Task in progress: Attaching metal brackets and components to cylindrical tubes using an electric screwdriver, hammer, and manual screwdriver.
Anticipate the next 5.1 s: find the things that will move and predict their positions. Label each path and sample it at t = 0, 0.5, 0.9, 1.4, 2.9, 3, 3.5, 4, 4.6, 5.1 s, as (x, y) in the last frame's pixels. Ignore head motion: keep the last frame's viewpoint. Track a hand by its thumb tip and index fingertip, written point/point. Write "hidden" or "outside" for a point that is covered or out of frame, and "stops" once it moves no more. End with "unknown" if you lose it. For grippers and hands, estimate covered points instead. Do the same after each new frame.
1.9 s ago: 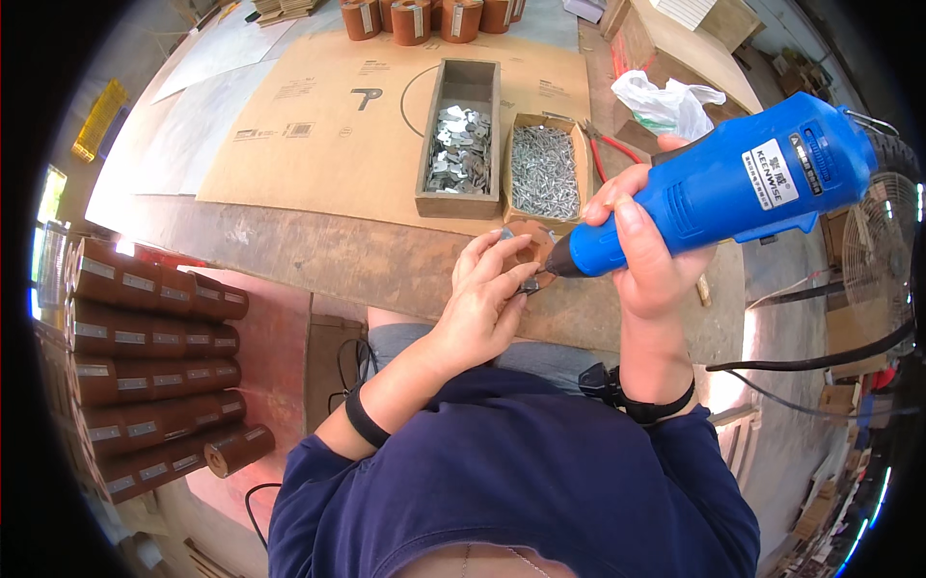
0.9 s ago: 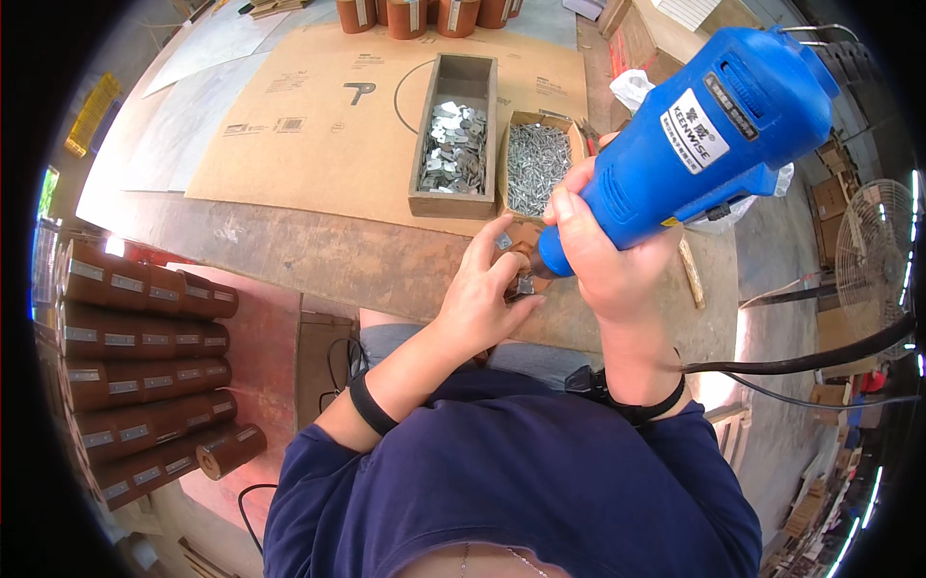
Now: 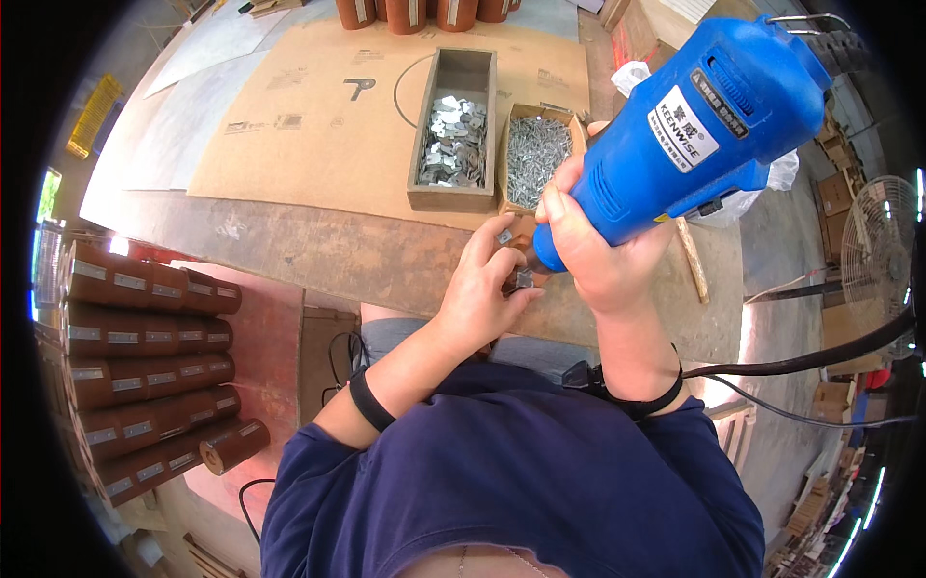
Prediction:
blue electric screwdriver: (668, 149) (705, 187) (701, 252) (662, 276) stops
brown cylindrical tube: (521, 249) (521, 250) (522, 252) (478, 254) (517, 257) (517, 257) (517, 257) (517, 257) (517, 257) (522, 248)
small metal bracket: hidden hidden hidden hidden hidden hidden hidden hidden (485, 205) (511, 242)
left hand: (532, 294)/(521, 262) (529, 289)/(519, 256) (522, 299)/(522, 265) (459, 296)/(468, 246) (441, 150)/(440, 150) (444, 149)/(442, 147) (439, 141)/(444, 138) (435, 151)/(441, 148) (474, 203)/(482, 186) (522, 297)/(542, 277)
right hand: (549, 198)/(592, 130) (644, 188)/(670, 135) (708, 227)/(709, 211) (671, 252)/(664, 256) stops

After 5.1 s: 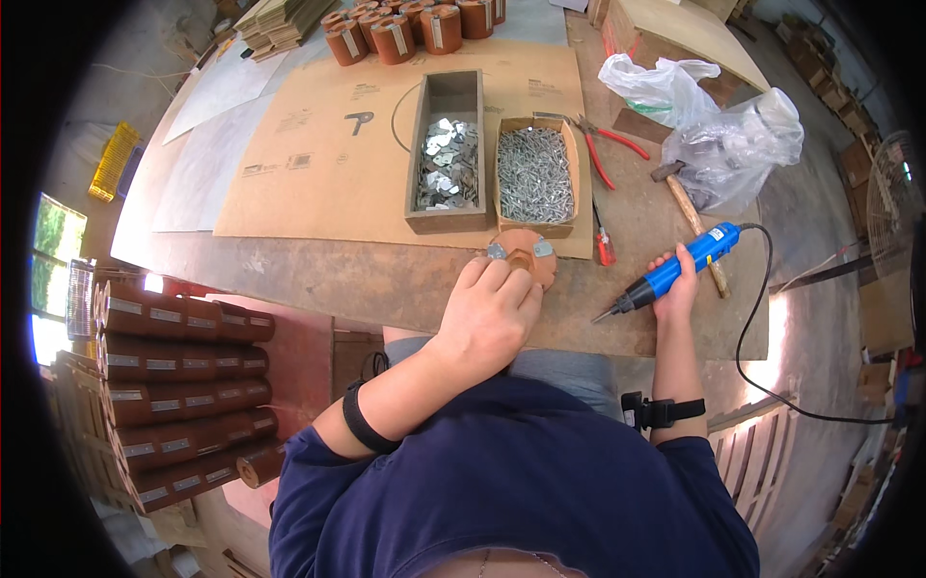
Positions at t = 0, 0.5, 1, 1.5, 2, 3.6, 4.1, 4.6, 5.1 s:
blue electric screwdriver: (672, 271) (672, 272) (673, 273) (673, 273) (674, 274) (700, 237) (673, 293) (693, 306) (693, 213)
small metal bracket: (502, 256) (530, 290) stops
small silver screw: hidden hidden hidden hidden hidden (526, 294) (492, 304) (517, 315) hidden
left hand: (520, 309)/(536, 288) (531, 302)/(531, 272) (524, 307)/(527, 279) (522, 306)/(522, 281) (536, 245)/(531, 208) (507, 284)/(509, 265) (491, 314)/(490, 295) (515, 322)/(522, 310) (514, 311)/(534, 279)

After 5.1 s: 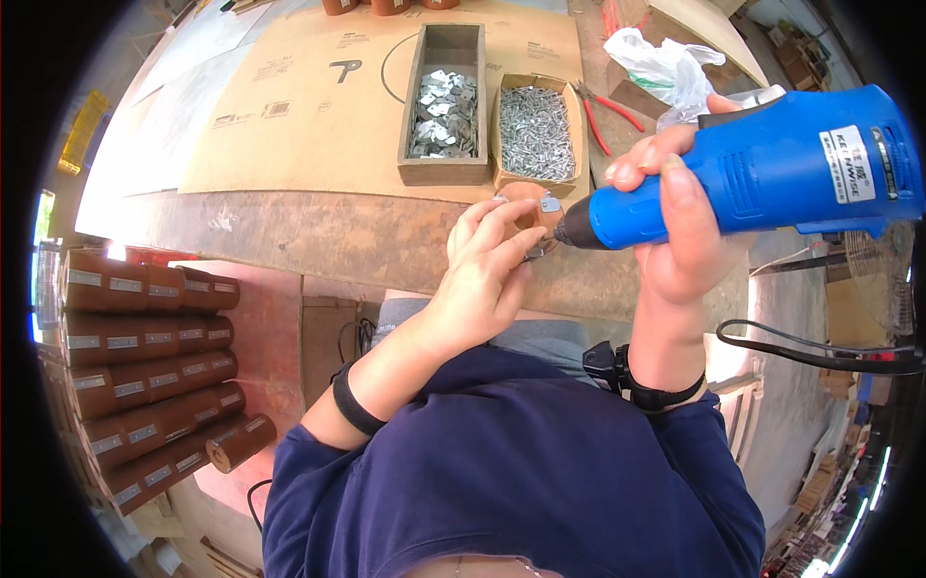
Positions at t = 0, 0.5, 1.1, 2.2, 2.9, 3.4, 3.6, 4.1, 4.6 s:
blue electric screwdriver: (738, 176) (725, 162) (690, 119) (720, 140) (657, 221) stops
small metal bracket: (535, 250) (534, 250) (533, 249) (524, 240) (525, 243) (533, 238) (535, 240) (531, 246) (514, 251)
left hand: (516, 270)/(540, 236) (516, 267)/(537, 233) (537, 271)/(526, 209) (529, 261)/(518, 226) (531, 263)/(518, 225) (533, 252)/(500, 179) (532, 256)/(497, 185) (538, 269)/(512, 204) (516, 270)/(509, 228)
right hand: (668, 165)/(703, 92) (621, 165)/(673, 96) (569, 151)/(610, 86) (641, 133)/(661, 106) (640, 226)/(654, 219) (641, 223)/(667, 215) (640, 227)/(667, 208) (554, 223)/(555, 201) (562, 234)/(566, 229)

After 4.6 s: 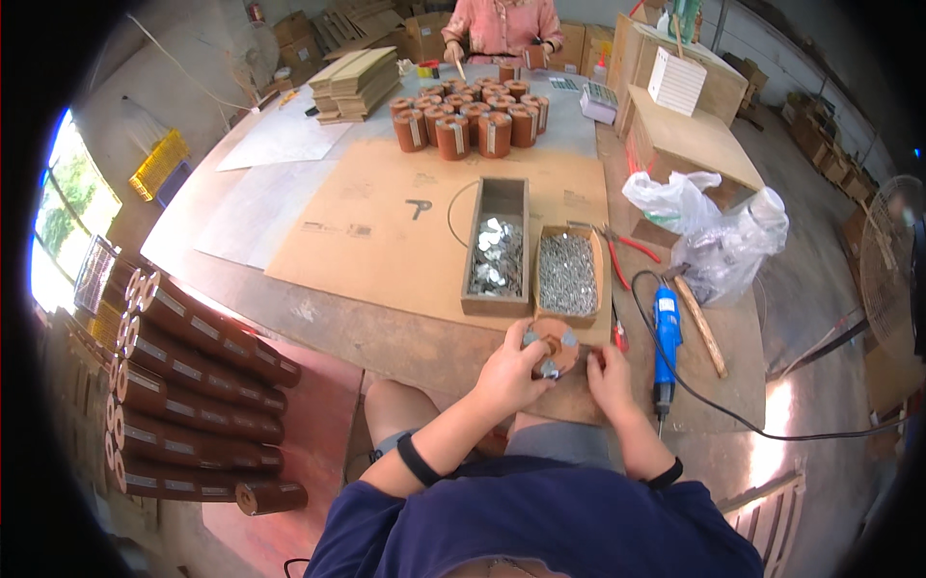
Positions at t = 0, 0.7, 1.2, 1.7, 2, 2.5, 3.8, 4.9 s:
brown cylindrical tube: (548, 348) (429, 185) (480, 154) stops
brown cylindrical tube: hidden hidden hidden hidden hidden (248, 412) (350, 402) (551, 367)
left hand: (549, 384)/(545, 351) (443, 194)/(422, 182) (488, 166)/(462, 137) (478, 160)/(463, 162) (486, 164)/(481, 159) (252, 406)/(238, 403) (357, 426)/(337, 409) (551, 402)/(533, 347)
right hand: (592, 357)/(595, 353) (575, 377)/(579, 372) (571, 385)/(576, 377) (567, 383)/(572, 372) (578, 374)/(583, 364) (590, 354)/(592, 348) (605, 345)/(610, 339) (663, 352)/(687, 323)

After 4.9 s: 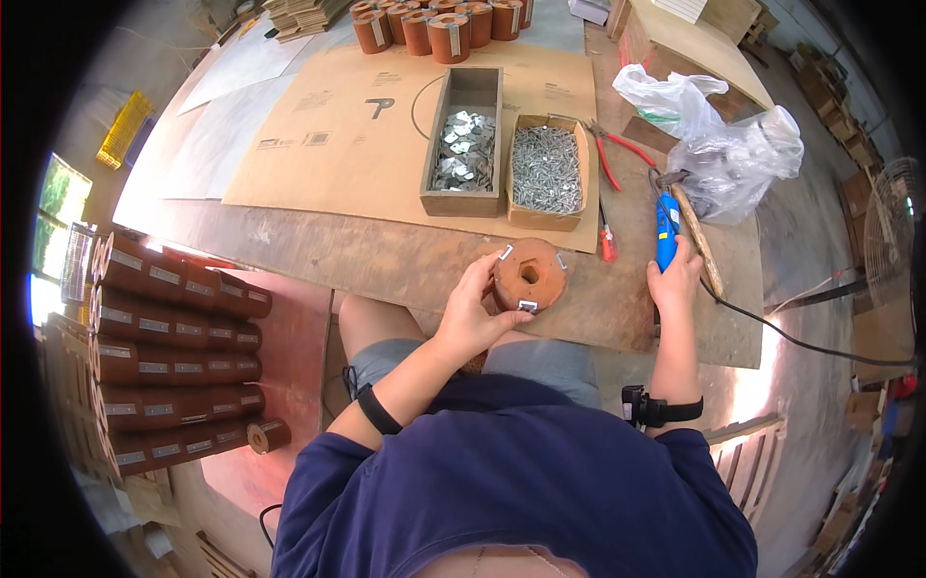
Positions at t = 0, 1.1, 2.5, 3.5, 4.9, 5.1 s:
brown cylindrical tube: (527, 276) (528, 271) (523, 263) (503, 271) (512, 269) (512, 272)
wooden-handled hammer: (696, 233) (695, 228) (598, 308) (607, 292) (551, 264) (541, 279)
left hand: (527, 317)/(505, 253) (523, 324)/(521, 250) (534, 300)/(497, 224) (507, 312)/(498, 213) (514, 310)/(486, 243) (511, 312)/(484, 247)
right hand: (654, 265)/(682, 236) (707, 227)/(711, 220) (627, 365)/(630, 316) (632, 345)/(636, 299) (582, 321)/(575, 264) (579, 327)/(570, 278)

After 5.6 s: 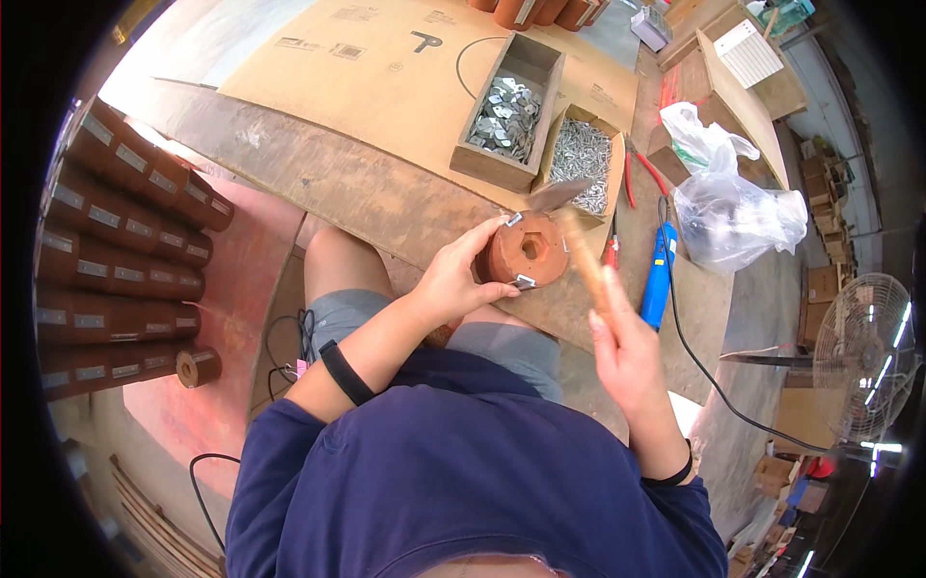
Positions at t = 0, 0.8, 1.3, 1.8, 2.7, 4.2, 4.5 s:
wooden-handled hammer: (567, 270) (572, 271) (696, 240) (692, 265) (692, 274) stops
left hand: (513, 291)/(507, 217) (509, 291)/(503, 218) (497, 292)/(514, 217) (495, 292)/(495, 223) (496, 294)/(487, 231) (509, 303)/(503, 212) (501, 299)/(508, 230)

